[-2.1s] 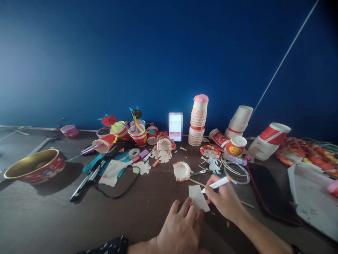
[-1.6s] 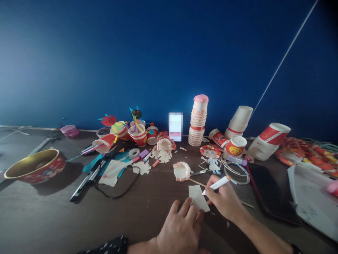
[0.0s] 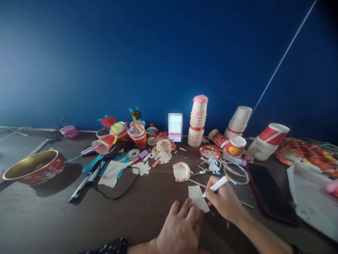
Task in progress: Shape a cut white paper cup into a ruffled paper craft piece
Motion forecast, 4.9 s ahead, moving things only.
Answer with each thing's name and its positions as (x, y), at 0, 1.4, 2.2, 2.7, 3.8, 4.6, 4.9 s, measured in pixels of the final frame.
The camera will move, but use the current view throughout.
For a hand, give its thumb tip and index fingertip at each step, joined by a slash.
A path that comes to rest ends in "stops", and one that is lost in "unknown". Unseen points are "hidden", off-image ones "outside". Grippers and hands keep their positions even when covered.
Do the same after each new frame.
white marker with orange end: (217, 186) (220, 194) (218, 192) (220, 191) (218, 192) stops

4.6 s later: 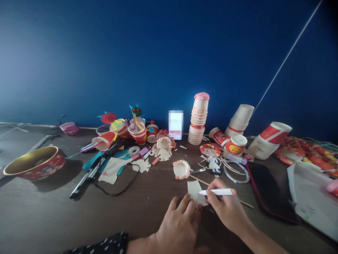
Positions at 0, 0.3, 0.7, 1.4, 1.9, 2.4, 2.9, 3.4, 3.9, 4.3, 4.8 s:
right hand: (207, 189)/(210, 196) (207, 189)/(211, 197) (209, 190)/(213, 198) (209, 187)/(211, 193) (203, 188)/(204, 192) (202, 188)/(203, 193) (203, 188)/(205, 195) (204, 189)/(207, 197) (204, 190)/(207, 198) (212, 185)/(212, 191) (206, 190)/(208, 199)

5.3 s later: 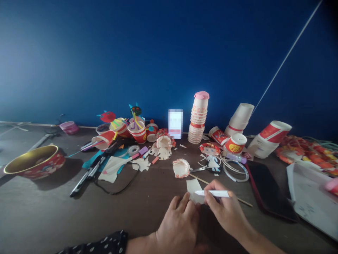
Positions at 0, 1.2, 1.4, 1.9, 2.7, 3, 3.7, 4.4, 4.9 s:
white marker with orange end: (214, 193) (213, 197) (213, 197) (215, 194) (218, 192) (219, 191) (224, 188) (217, 190) (216, 193)
right hand: (205, 190)/(207, 198) (204, 194)/(206, 202) (204, 194)/(207, 203) (206, 192)/(209, 201) (208, 190)/(211, 198) (210, 189)/(212, 197) (214, 185)/(216, 193) (206, 190)/(207, 196) (204, 191)/(206, 198)

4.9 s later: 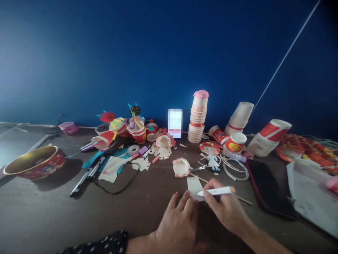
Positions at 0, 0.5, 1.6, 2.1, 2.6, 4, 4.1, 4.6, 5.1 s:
right hand: (204, 190)/(206, 196) (204, 192)/(206, 198) (203, 193)/(205, 200) (203, 194)/(206, 201) (205, 190)/(207, 198) (205, 193)/(208, 200) (206, 193)/(209, 200) (206, 195)/(208, 202) (204, 196)/(207, 203)

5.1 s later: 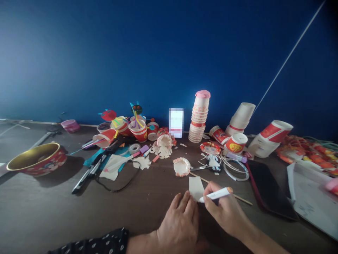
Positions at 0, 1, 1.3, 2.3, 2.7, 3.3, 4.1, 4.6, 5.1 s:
white marker with orange end: (216, 195) (217, 190) (217, 190) (214, 195) (217, 193) (217, 192) (217, 190) stops
right hand: (205, 195)/(207, 203) (205, 190)/(207, 197) (204, 190)/(206, 197) (203, 194)/(205, 202) (205, 193)/(207, 201) (205, 193)/(208, 199) (205, 190)/(208, 196) stops

